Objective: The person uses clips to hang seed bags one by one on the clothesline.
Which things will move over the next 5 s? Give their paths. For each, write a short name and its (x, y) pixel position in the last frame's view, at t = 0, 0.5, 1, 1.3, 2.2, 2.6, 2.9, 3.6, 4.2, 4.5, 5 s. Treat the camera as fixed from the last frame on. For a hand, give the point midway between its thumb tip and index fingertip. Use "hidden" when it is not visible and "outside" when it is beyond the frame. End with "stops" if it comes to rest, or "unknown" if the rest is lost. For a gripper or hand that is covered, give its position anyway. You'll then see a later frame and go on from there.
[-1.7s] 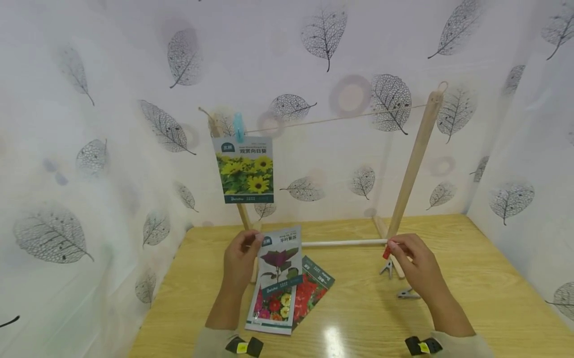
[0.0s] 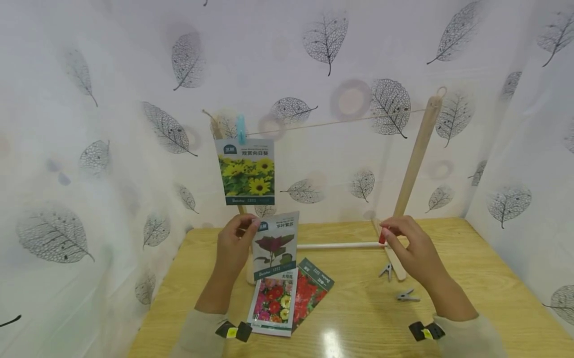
purple-leaf seed packet: (275, 245) (275, 242) (276, 237) (278, 234) (281, 222) (282, 215) (281, 210) (281, 200) (284, 191) (284, 186) (286, 181)
red clothespin: (382, 237) (377, 230) (371, 221) (370, 215) (363, 201) (360, 194) (357, 188) (350, 177) (344, 165) (339, 157) (329, 143)
left hand: (257, 220) (258, 216) (259, 210) (261, 207) (261, 197) (260, 190) (259, 185) (257, 172) (258, 163) (259, 159) (260, 153)
right hand: (384, 231) (378, 227) (371, 218) (369, 210) (362, 196) (360, 189) (357, 182) (350, 170) (345, 158) (341, 150) (332, 133)

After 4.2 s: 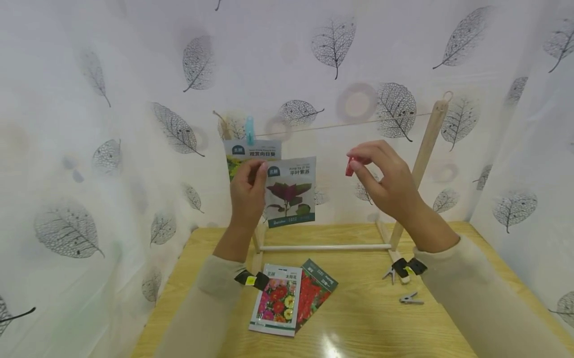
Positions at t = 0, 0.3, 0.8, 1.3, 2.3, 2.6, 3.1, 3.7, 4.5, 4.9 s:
purple-leaf seed packet: (291, 192) (290, 187) (292, 182) (294, 178) (292, 174) stops
red clothespin: (351, 166) (346, 159) (337, 144) (323, 131) (302, 117) (301, 116) (298, 120) (293, 130) stops
left hand: (265, 163) (266, 160) (267, 153) (268, 150) (267, 146) stops
right hand: (352, 159) (348, 151) (340, 135) (325, 122) (300, 106) (298, 104) (295, 107) (290, 117) (288, 120) (288, 123)

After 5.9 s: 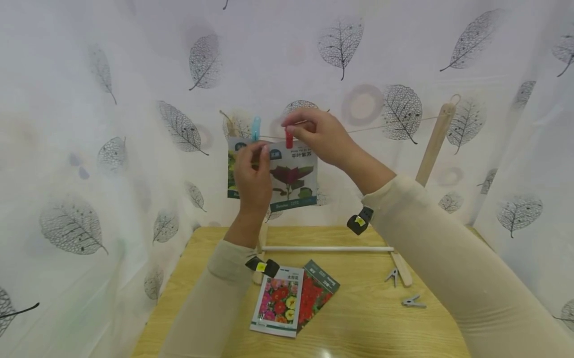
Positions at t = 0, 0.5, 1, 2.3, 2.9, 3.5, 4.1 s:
left hand: (267, 146) (266, 148) (265, 150) (260, 158) (265, 166) (269, 179) (270, 192)
right hand: (285, 128) (285, 134) (282, 134) (307, 142) (322, 156) (336, 173) (345, 187)

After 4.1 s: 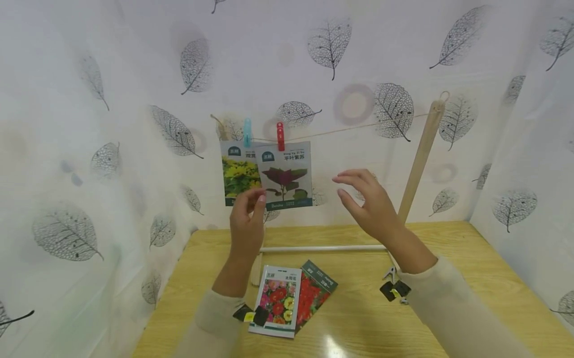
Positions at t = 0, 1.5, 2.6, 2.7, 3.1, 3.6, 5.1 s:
left hand: (263, 193) (269, 214) (277, 238) (277, 241) (275, 252) (272, 263) (269, 274)
right hand: (337, 187) (354, 211) (367, 237) (368, 241) (376, 253) (384, 266) (408, 295)

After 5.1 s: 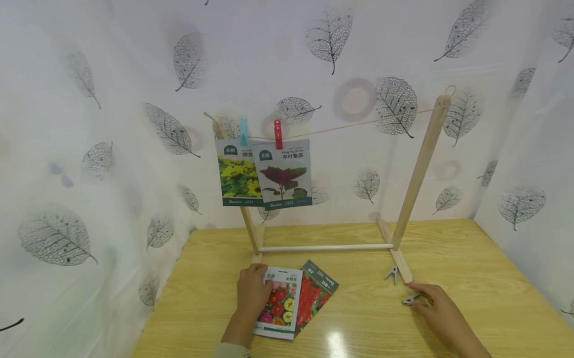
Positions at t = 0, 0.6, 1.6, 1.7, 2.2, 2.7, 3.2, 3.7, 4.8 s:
multicolored flower seed packet: (277, 302) (279, 303) (278, 305) (278, 305) (277, 307) (278, 306) (277, 300) (278, 296) (283, 285)
gray clothespin: (412, 300) (411, 300) (411, 300) (411, 300) (410, 299) (409, 297) (409, 292) (408, 289) (406, 285)
left hand: (268, 274) (269, 276) (269, 277) (269, 277) (267, 277) (266, 273) (265, 266) (266, 262) (266, 257)
right hand: (411, 295) (416, 300) (416, 300) (416, 301) (415, 301) (414, 299) (416, 295) (412, 290) (411, 281)

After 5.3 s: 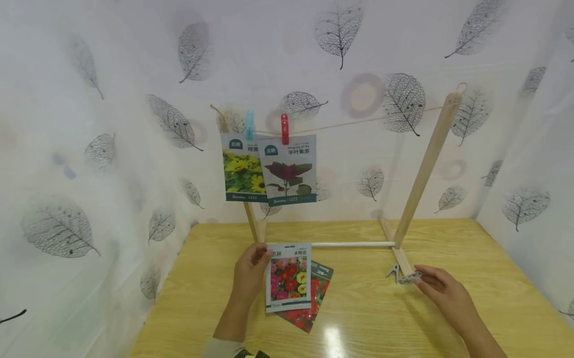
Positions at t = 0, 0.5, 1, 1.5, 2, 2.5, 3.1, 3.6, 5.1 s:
multicolored flower seed packet: (289, 277) (293, 273) (296, 268) (299, 264) (302, 260) (303, 254) (309, 247) (310, 242) (322, 225)
gray clothespin: (410, 278) (410, 275) (412, 271) (413, 266) (411, 261) (411, 253) (413, 243) (411, 230) (408, 197)
left hand: (271, 250) (275, 246) (277, 242) (280, 238) (283, 235) (285, 228) (289, 221) (289, 216) (300, 198)
right hand: (416, 274) (416, 270) (419, 263) (422, 259) (420, 253) (419, 247) (419, 236) (419, 225) (417, 192)

